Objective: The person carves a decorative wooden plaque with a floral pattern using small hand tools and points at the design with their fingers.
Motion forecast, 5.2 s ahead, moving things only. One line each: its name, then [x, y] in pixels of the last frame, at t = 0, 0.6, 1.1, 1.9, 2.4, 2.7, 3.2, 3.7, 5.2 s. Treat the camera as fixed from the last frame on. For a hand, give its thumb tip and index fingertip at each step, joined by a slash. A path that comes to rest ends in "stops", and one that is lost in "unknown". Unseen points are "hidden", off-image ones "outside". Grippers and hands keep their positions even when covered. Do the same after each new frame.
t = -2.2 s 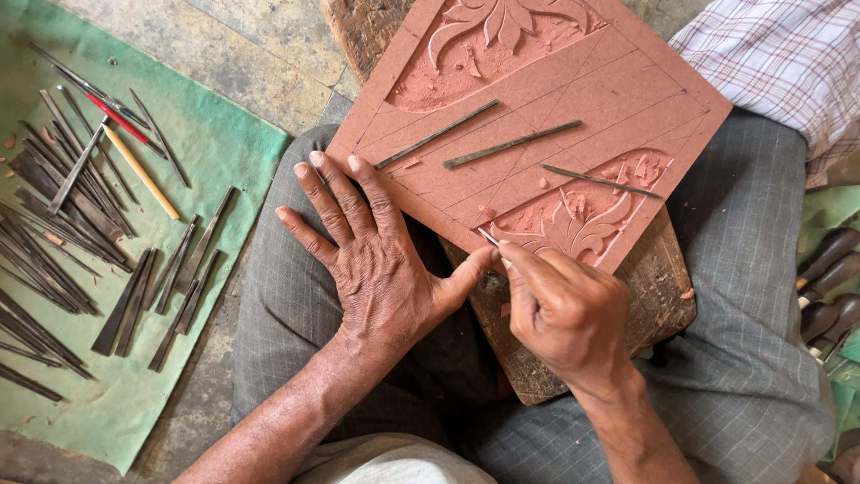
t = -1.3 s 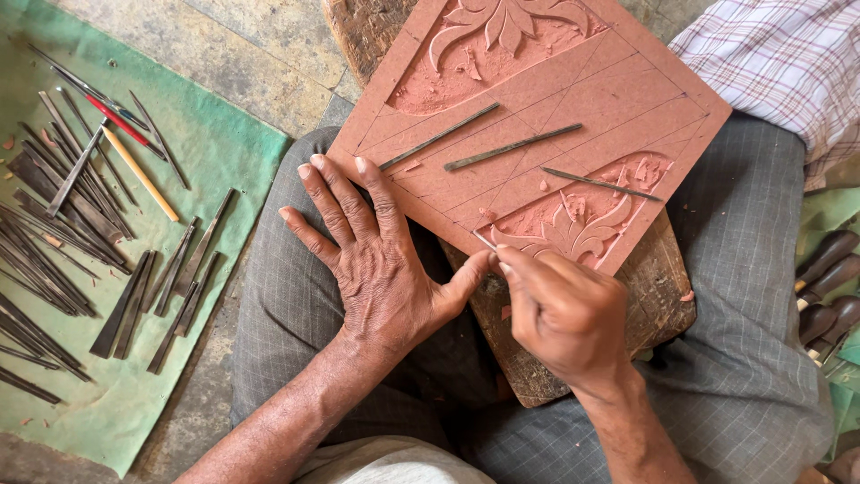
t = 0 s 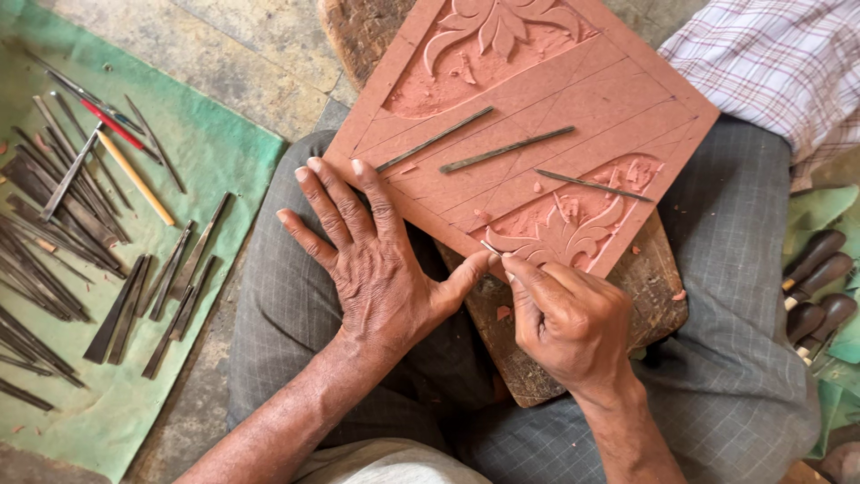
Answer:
small thin steel carving chisel: [497, 253] [496, 253] [476, 247] [439, 236] [453, 239] [455, 235] [454, 235] [465, 249] [449, 226]
left hand: [486, 257]/[356, 167] [481, 257]/[351, 168] [467, 295]/[419, 221] [446, 239]/[449, 236] [449, 235]/[448, 231] [450, 229]/[451, 227] [450, 229]/[451, 227] [462, 243]/[466, 238] [445, 221]/[446, 217]
right hand: [515, 271]/[510, 258] [507, 272]/[507, 255] [524, 318]/[519, 296] [708, 442]/[741, 441] [700, 451]/[720, 445] [700, 447]/[719, 442] [700, 446]/[717, 442] [698, 440]/[717, 436] [696, 437]/[715, 432]

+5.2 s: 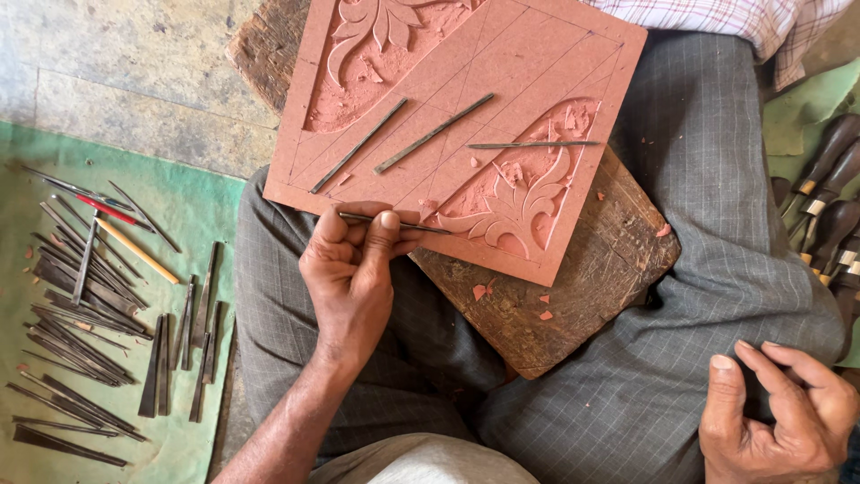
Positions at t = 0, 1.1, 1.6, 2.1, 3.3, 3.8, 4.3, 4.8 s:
small thin steel carving chisel: [394, 223] [525, 330] [510, 358] [526, 268] [506, 257] [466, 314] [558, 298] hidden
left hand: [388, 219]/[388, 215] [506, 345]/[507, 340] [492, 353]/[496, 343] [494, 364]/[482, 337] [464, 276]/[411, 259] [469, 340]/[464, 330] [435, 327]/[428, 347] [539, 290]/[525, 181]
right hand: [724, 373]/[744, 364] [544, 384]/[567, 331] [543, 373]/[521, 342] [552, 292]/[546, 267] [525, 266]/[521, 254] [495, 325]/[491, 307] [577, 318]/[579, 301] [857, 354]/outside

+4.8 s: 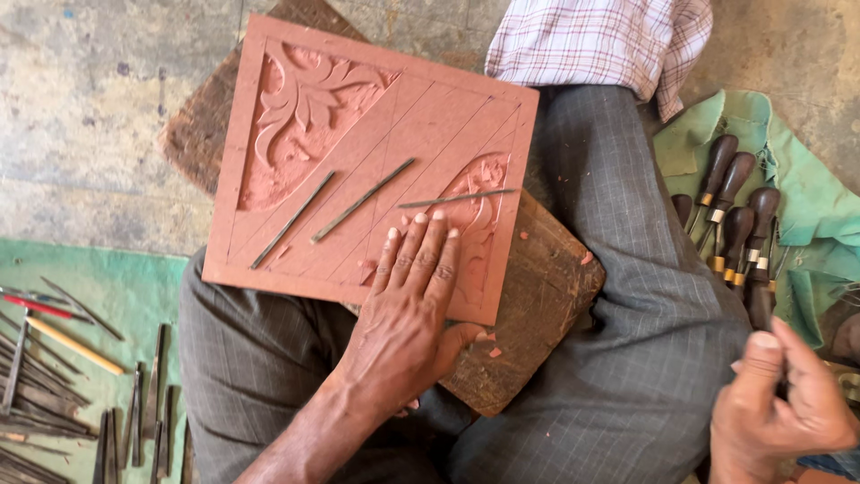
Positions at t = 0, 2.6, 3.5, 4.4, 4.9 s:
small thin steel carving chisel: hidden hidden [379, 291] [437, 270] [613, 388]
left hand: [479, 332]/[450, 235] [401, 363]/[367, 392] [395, 357]/[378, 289] [392, 354]/[385, 340] unknown

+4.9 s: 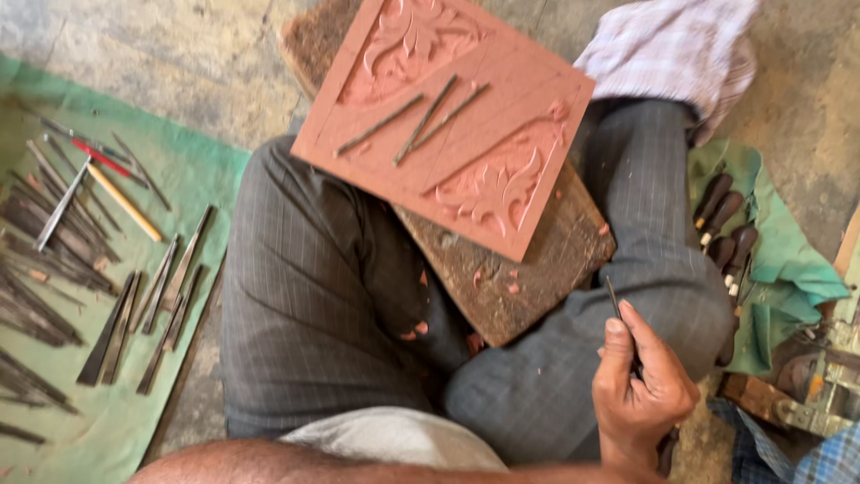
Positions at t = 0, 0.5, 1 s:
small thin steel carving chisel: [619, 316] [595, 265] [604, 110]
right hand: [619, 318]/[632, 303] [595, 278]/[601, 262] [610, 99]/[599, 97]

